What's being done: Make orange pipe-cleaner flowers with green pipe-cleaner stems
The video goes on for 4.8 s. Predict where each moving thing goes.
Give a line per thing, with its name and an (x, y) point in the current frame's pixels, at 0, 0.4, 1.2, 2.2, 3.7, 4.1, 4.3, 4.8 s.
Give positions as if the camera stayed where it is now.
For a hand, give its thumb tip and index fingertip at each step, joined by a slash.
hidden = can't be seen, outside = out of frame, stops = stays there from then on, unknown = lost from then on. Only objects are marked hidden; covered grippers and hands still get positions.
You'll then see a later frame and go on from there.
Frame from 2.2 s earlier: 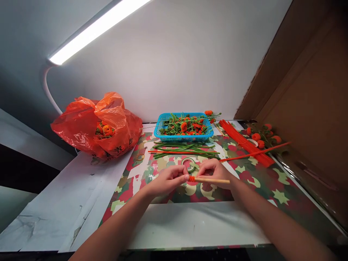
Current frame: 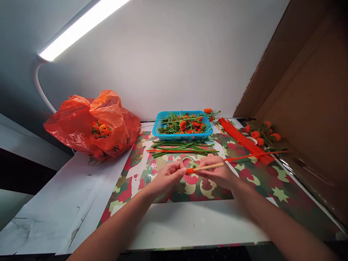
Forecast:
wooden stick: (199, 169) (197, 182) (195, 174) (193, 169) (200, 185) (193, 181) (192, 174) (192, 162)
orange pipe cleaner: (231, 160) (229, 155) (230, 155) (229, 156) (231, 157) (227, 154) (227, 156) (226, 161)
left hand: (188, 168)/(181, 176) (188, 178)/(180, 184) (186, 173)/(186, 179) (187, 171)/(181, 180) (194, 183)/(185, 194) (189, 178)/(179, 189) (189, 173)/(180, 184) (186, 163)/(181, 175)
right hand: (194, 171)/(194, 175) (192, 177)/(196, 180) (196, 167)/(197, 173) (194, 168)/(193, 171) (194, 183)/(199, 186) (192, 174)/(196, 179) (195, 168)/(194, 173) (193, 167)/(190, 170)

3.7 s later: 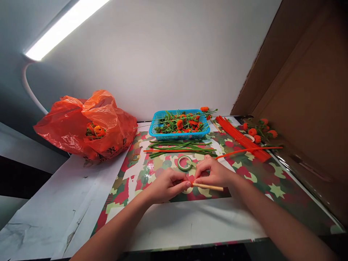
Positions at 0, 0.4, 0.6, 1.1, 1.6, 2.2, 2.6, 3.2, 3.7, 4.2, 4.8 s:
wooden stick: (197, 185) (190, 180) (189, 173) (189, 161) (193, 165) (197, 183) (197, 183) (192, 173) (190, 164) (193, 169) (195, 183)
orange pipe cleaner: (227, 155) (224, 153) (224, 154) (223, 160) (223, 158) (222, 150) (222, 150) (224, 152) (223, 157) (221, 157) (220, 153)
left hand: (191, 183)/(183, 194) (187, 178)/(176, 189) (186, 173)/(177, 184) (183, 163)/(178, 175) (183, 166)/(179, 181) (188, 180)/(181, 192) (190, 181)/(181, 192) (187, 173)/(180, 185) (184, 165)/(176, 178) (187, 168)/(174, 181) (188, 181)/(174, 187)
right hand: (191, 182)/(196, 185) (189, 174)/(193, 178) (191, 167)/(191, 173) (190, 166)/(187, 170) (190, 172)/(189, 175) (192, 179)/(198, 180) (194, 178)/(199, 181) (191, 166)/(195, 172) (190, 166)/(191, 172) (192, 175)/(191, 177) (190, 177)/(194, 180)

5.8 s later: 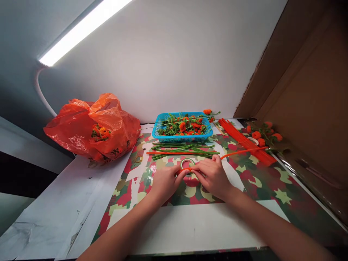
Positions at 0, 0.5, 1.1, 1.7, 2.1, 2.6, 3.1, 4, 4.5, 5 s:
wooden stick: (192, 170) (193, 164) (195, 165) (200, 178) (199, 184) (197, 183) (200, 183) (200, 176) (197, 177) (194, 171)
orange pipe cleaner: (223, 157) (227, 162) (223, 164) (227, 164) (227, 165) (226, 164) (228, 167) (193, 175) (224, 167) (223, 160)
left hand: (187, 170)/(177, 180) (186, 167)/(175, 179) (187, 168)/(175, 181) (190, 177)/(178, 186) (189, 182)/(177, 188) (189, 181)/(176, 187) (191, 181)/(178, 188) (184, 175)/(184, 177) (188, 178)/(189, 182) (191, 174)/(185, 183)
right hand: (194, 168)/(193, 172) (195, 168)/(191, 169) (193, 169)/(193, 172) (193, 178)/(196, 181) (194, 180)/(197, 184) (193, 178)/(199, 181) (198, 177)/(193, 183) (201, 176)/(205, 182) (196, 179)/(199, 183) (194, 172)/(195, 174)

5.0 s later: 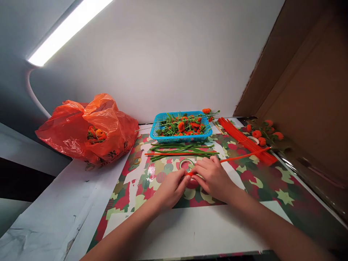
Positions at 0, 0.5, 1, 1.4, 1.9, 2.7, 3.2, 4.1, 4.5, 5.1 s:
wooden stick: (194, 173) (193, 168) (194, 167) (193, 160) (199, 178) (196, 180) (193, 172) (192, 160) (196, 166) (202, 186)
orange pipe cleaner: (222, 161) (225, 164) (224, 170) (226, 168) (192, 180) (191, 180) (189, 174) (185, 165) (189, 171) (193, 185)
left hand: (190, 176)/(184, 185) (188, 171)/(182, 182) (187, 172)/(181, 182) (185, 167)/(180, 179) (190, 179)/(179, 190) (187, 180)/(179, 190) (186, 175)/(180, 184) (182, 166)/(176, 178) (185, 170)/(177, 183) (189, 184)/(180, 195)
right hand: (194, 174)/(194, 176) (193, 170)/(193, 170) (193, 171)/(191, 175) (190, 171)/(189, 173) (194, 180)/(195, 182) (193, 174)/(195, 179) (194, 168)/(196, 172) (193, 170)/(189, 171) (193, 173)/(195, 180) (196, 180)/(197, 182)

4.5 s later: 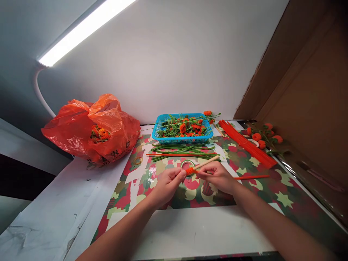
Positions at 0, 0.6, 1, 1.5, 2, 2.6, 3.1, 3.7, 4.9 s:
wooden stick: (198, 167) (203, 186) (202, 186) (196, 170) (197, 162) (200, 167) (201, 172) (204, 182) (203, 178)
orange pipe cleaner: (190, 171) (195, 185) (194, 186) (191, 172) (189, 166) (191, 172) (193, 177) (195, 184) (194, 182)
left hand: (187, 170)/(178, 183) (190, 185)/(181, 195) (189, 185)/(180, 196) (185, 173)/(179, 184) (185, 169)/(178, 182) (188, 172)/(178, 184) (189, 176)/(177, 189) (190, 183)/(178, 196) (190, 181)/(177, 194)
right hand: (195, 173)/(196, 180) (197, 181)/(198, 183) (195, 180)/(198, 184) (195, 171)/(196, 176) (196, 167)/(194, 172) (195, 173)/(191, 168) (198, 178)/(193, 172) (201, 188)/(200, 182) (200, 184)/(195, 183)

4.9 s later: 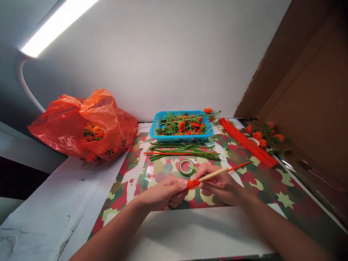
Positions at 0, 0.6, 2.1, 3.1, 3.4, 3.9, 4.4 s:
wooden stick: (202, 179) (203, 182) (201, 173) (203, 170) (203, 170) (207, 185) (209, 188)
orange pipe cleaner: (193, 183) (194, 185) (193, 178) (194, 175) (194, 175) (194, 184) (194, 185)
left hand: (189, 183)/(175, 196) (189, 185)/(177, 198) (187, 177)/(176, 193) (189, 176)/(177, 189) (188, 175)/(176, 189) (184, 185)/(179, 187) (182, 183)/(185, 179)
right hand: (199, 186)/(194, 184) (199, 190)/(200, 184) (198, 182)/(199, 184) (199, 179)/(201, 178) (199, 177)/(200, 180) (199, 190)/(203, 184) (202, 196)/(206, 187)

